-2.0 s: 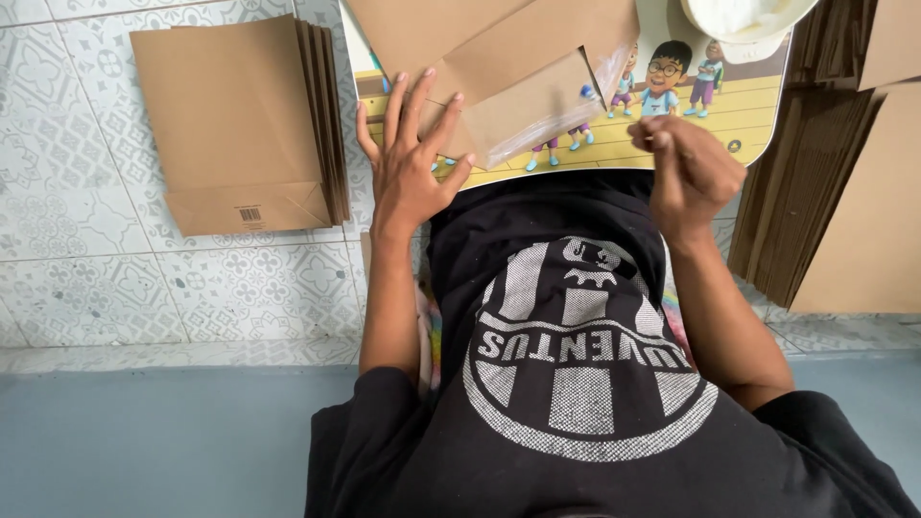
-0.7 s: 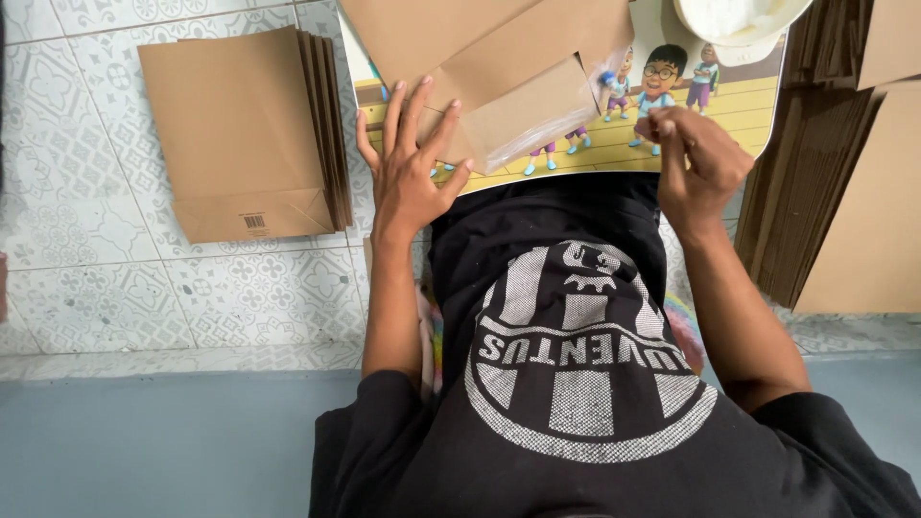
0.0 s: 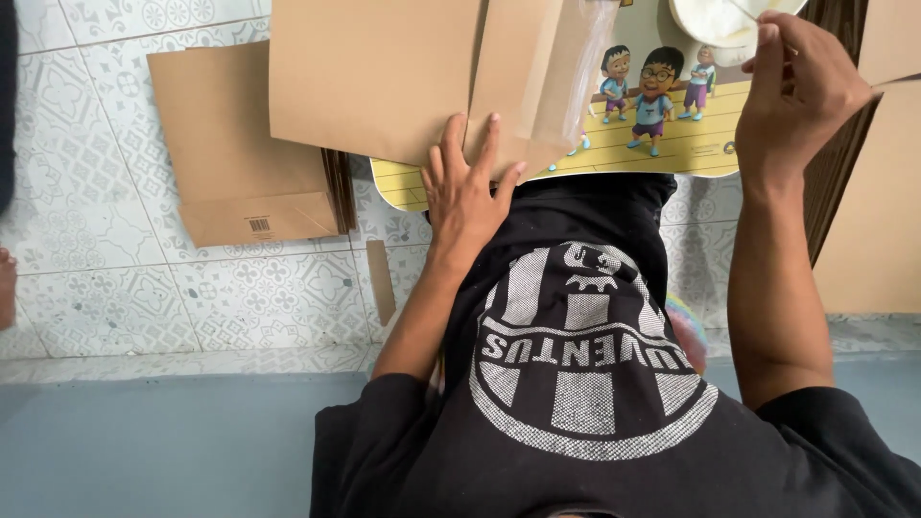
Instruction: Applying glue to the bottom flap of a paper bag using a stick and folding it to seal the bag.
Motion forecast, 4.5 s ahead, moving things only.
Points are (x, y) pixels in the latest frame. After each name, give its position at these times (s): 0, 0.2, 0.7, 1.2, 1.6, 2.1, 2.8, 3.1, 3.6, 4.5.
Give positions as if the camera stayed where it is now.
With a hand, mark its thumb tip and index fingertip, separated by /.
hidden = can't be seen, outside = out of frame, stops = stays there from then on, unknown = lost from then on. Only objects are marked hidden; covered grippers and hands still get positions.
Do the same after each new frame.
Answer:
brown paper bag: (432, 65) (436, 68) (411, 73) (408, 84) stops
blue-tipped glue applicator stick: (751, 16) (786, 18) (812, 16) (584, 157) (570, 162) (591, 143) (562, 171) (628, 98) (748, 26) (580, 146)
right hand: (773, 22)/(768, 16) (807, 26)/(797, 19) (840, 37)/(833, 20) (605, 174)/(601, 170) (596, 174)/(589, 172) (619, 154)/(612, 156) (593, 183)/(583, 185) (664, 108)/(653, 112) (775, 47)/(764, 38) (601, 162)/(594, 159)

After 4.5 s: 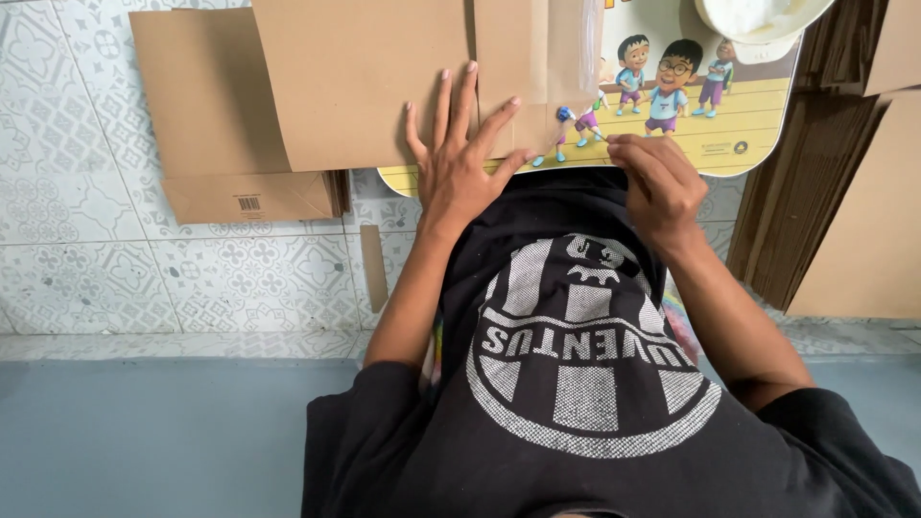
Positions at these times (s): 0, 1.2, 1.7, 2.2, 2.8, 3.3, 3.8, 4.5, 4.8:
blue-tipped glue applicator stick: (600, 137) (601, 149) (597, 145) (580, 163) (597, 153) (624, 129) (694, 82) (737, 79) (602, 142)
right hand: (620, 154)/(614, 151) (625, 152)/(620, 154) (620, 149)/(615, 151) (598, 175)/(597, 174) (619, 163)/(618, 163) (644, 143)/(643, 142) (714, 96)/(708, 94) (771, 102)/(754, 101) (620, 158)/(619, 155)

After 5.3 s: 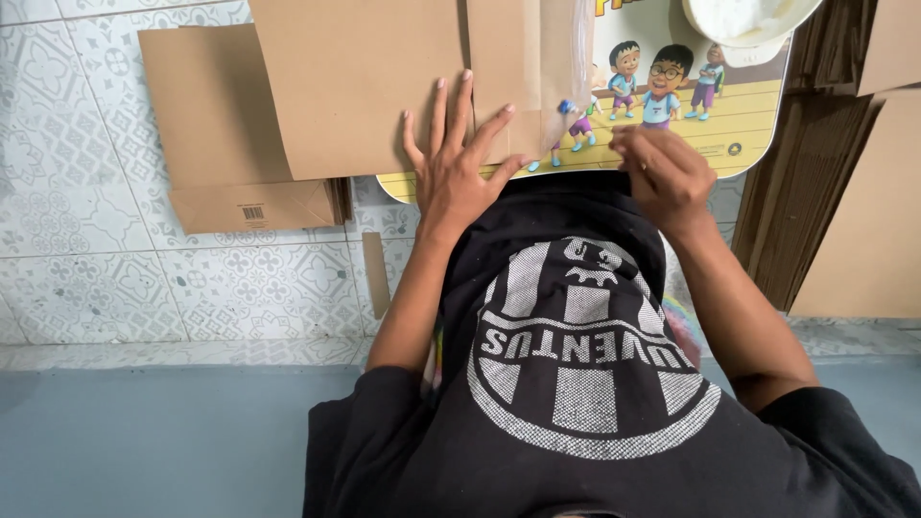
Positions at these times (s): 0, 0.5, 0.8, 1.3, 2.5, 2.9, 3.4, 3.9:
brown paper bag: (417, 69) (422, 68) (425, 66) (436, 49) (500, 50) (500, 34) stops
blue-tipped glue applicator stick: (604, 128) (609, 7) outside outside (726, 20) stops
left hand: (530, 158)/(511, 108) (532, 160)/(513, 111) (534, 161)/(515, 114) (496, 63)/outside (426, 190)/(452, 83) (431, 113)/(436, 78) (474, 148)/(445, 70) (467, 125)/(447, 58)
right hand: (621, 143)/(617, 141) (625, 19)/(620, 9) outside outside (600, 169)/(571, 70) (587, 87)/(582, 35) (544, 133)/(552, 39) (527, 109)/(542, 29)

